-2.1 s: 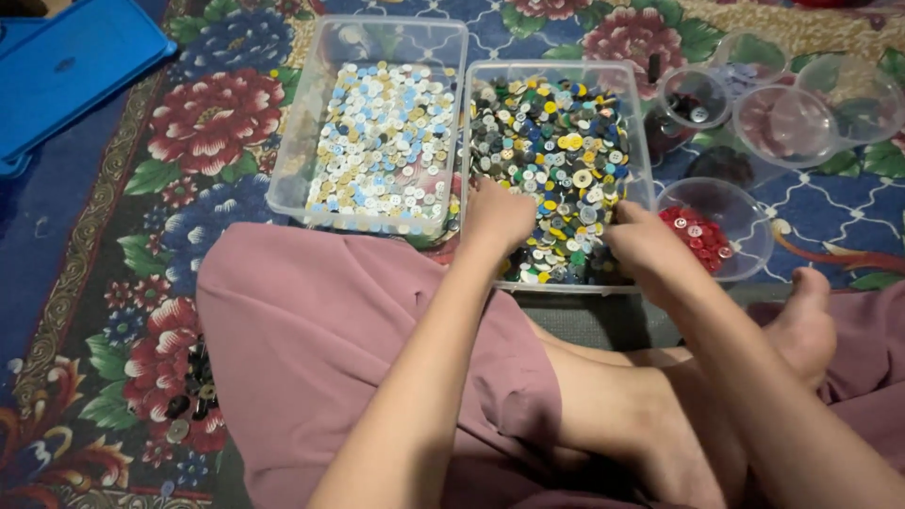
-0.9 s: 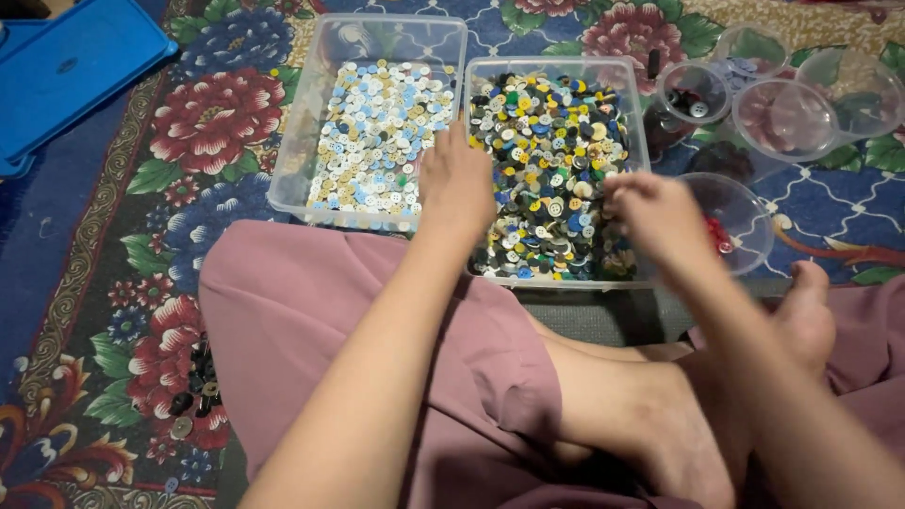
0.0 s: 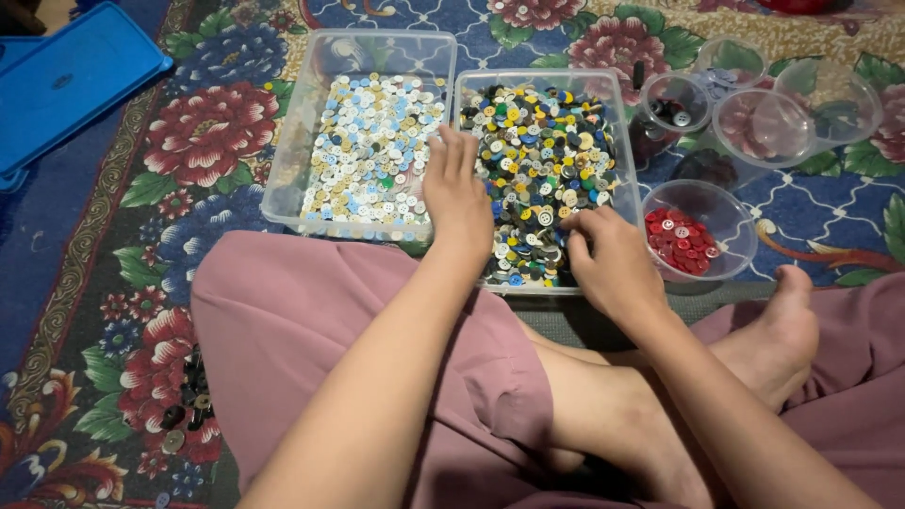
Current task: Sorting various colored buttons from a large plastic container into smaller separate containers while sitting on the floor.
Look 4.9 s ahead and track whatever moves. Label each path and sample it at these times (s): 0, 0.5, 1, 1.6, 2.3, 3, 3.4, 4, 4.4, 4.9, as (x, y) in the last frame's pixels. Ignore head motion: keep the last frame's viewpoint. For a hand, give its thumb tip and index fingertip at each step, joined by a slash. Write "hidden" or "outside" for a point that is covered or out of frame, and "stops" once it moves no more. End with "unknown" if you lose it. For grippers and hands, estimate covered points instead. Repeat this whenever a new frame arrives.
left hand: (468, 190)/(455, 163) (531, 200)/(509, 200) (446, 203)/(459, 190) (481, 198)/(476, 197) (468, 201)/(476, 201) (495, 195)/(488, 203) (550, 209)/(545, 207) (494, 226)/(492, 213) (480, 197)/(486, 199) (484, 207)/(492, 212)
right hand: (576, 236)/(561, 232) (577, 235)/(564, 228) (579, 234)/(562, 227) (575, 237)/(563, 228) (575, 237)/(563, 232) (567, 232)/(559, 225) (561, 214)/(557, 214) (586, 213)/(577, 202) (581, 222)/(573, 202) (582, 224)/(571, 203)

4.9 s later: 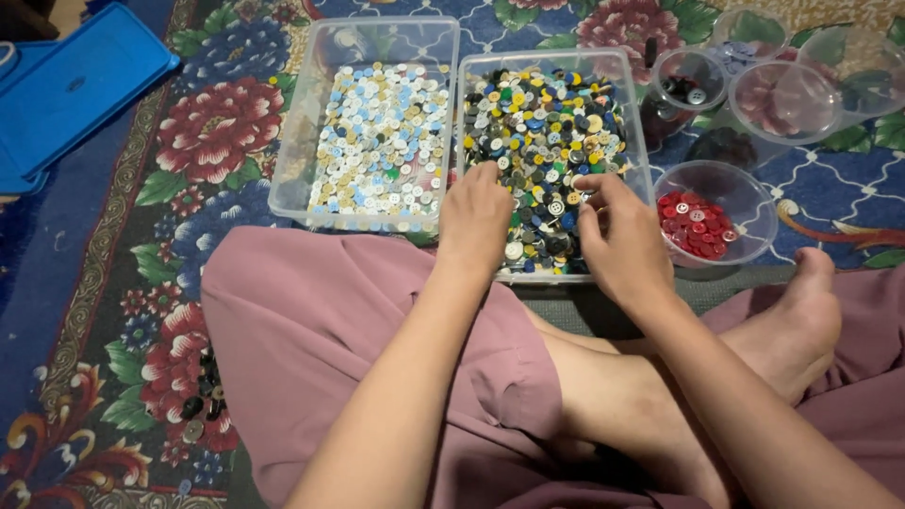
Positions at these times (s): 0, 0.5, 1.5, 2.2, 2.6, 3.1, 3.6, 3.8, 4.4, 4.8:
left hand: (488, 196)/(495, 200) (488, 202)/(496, 201) (572, 186)/(561, 187) (493, 206)/(490, 197) (563, 199)/(557, 203) (539, 197)/(476, 205) (612, 206)/(584, 180) (520, 214)/(485, 199) (511, 225)/(498, 220) (516, 239)/(501, 213)
right hand: (587, 211)/(576, 190) (583, 213)/(573, 188) (587, 186)/(584, 181) (589, 200)/(589, 169) (581, 187)/(574, 178) (742, 180)/(780, 156) (619, 209)/(612, 176) (585, 232)/(574, 213) (583, 215)/(586, 188) (576, 186)/(572, 161)

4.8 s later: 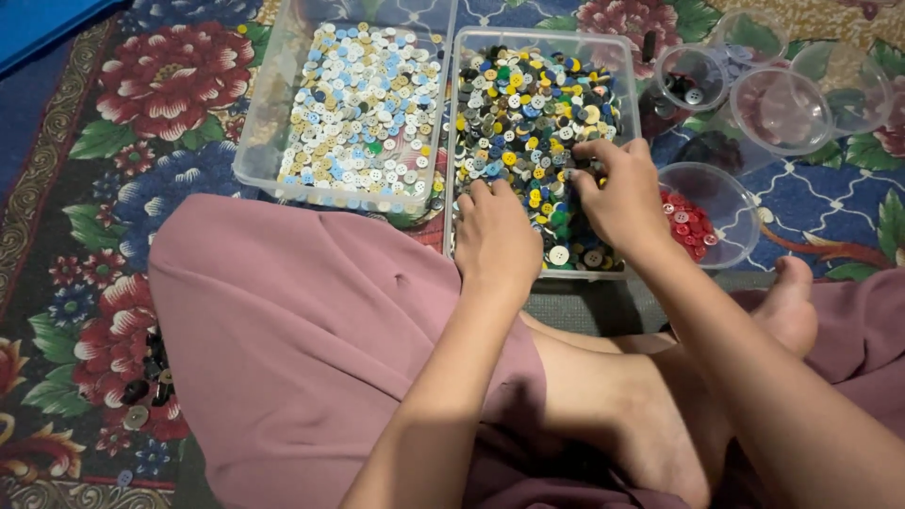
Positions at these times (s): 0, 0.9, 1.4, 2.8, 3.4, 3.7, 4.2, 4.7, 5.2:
black button: hidden hidden hidden hidden hidden hidden hidden (539, 188) (340, 187)
left hand: (514, 224)/(499, 196) (563, 231)/(539, 200) (523, 181)/(504, 174) (476, 164)/(480, 158) (465, 199)/(472, 199) (484, 228)/(468, 199) (501, 194)/(496, 203) (532, 190)/(524, 194) (507, 214)/(493, 198)
right hand: (576, 176)/(574, 150) (587, 200)/(590, 197) (588, 216)/(586, 190) (587, 199)/(583, 176) (585, 171)/(586, 169) (664, 179)/(674, 195) (658, 187)/(673, 155) (548, 186)/(547, 189) (358, 186)/(352, 173)

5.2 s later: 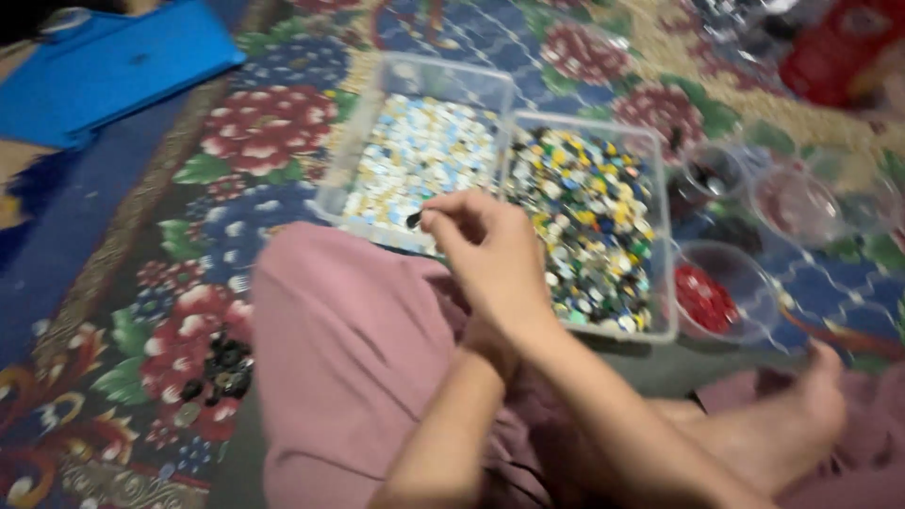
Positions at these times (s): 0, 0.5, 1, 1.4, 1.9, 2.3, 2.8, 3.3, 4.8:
black button: (414, 219) (152, 337) hidden hidden hidden hidden hidden hidden hidden
left hand: (545, 261)/(534, 245) (531, 267)/(524, 259) (495, 256)/(491, 241) (540, 244)/(541, 229) (543, 243)/(548, 224) (544, 241)/(547, 212) (567, 276)/(576, 243) (547, 260)/(517, 219) (600, 218)/(592, 223)
right hand: (431, 219)/(426, 209) (182, 329)/(166, 318) (427, 191)/(415, 177) (610, 235)/(608, 220) (564, 219)/(564, 208) (591, 215)/(595, 210) (723, 254)/(738, 244) (614, 279)/(616, 258) (623, 265)/(618, 264)

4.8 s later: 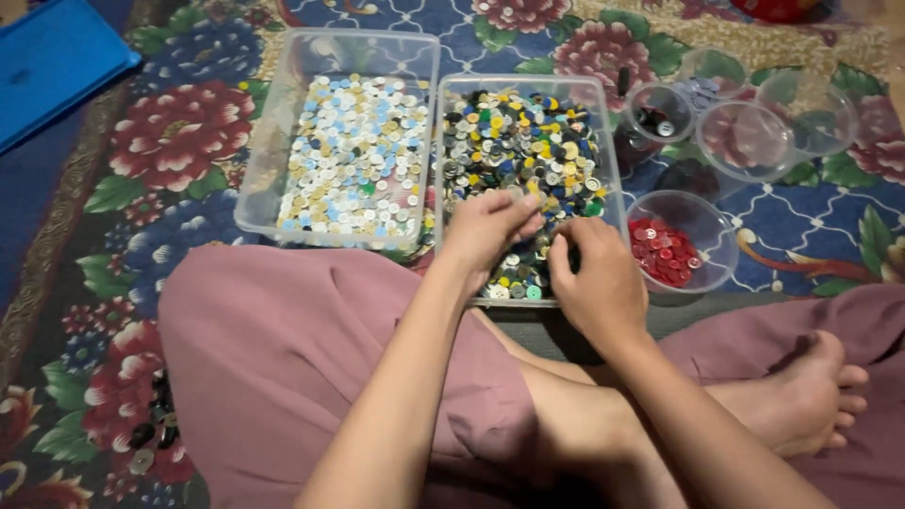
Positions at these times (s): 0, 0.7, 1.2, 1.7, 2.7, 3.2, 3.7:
dark round button: hidden hidden hidden hidden hidden (570, 253) (593, 240)
left hand: (534, 194)/(531, 198) (473, 234)/(489, 205) (469, 235)/(484, 207) (479, 238)/(481, 205) (497, 270)/(479, 237) (499, 261)/(492, 234) (503, 257)/(507, 232)
right hand: (562, 242)/(558, 241) (513, 207)/(528, 202) (517, 206)/(523, 198) (616, 208)/(622, 207) (581, 280)/(580, 257) (571, 252)/(576, 257) (606, 241)/(592, 228)

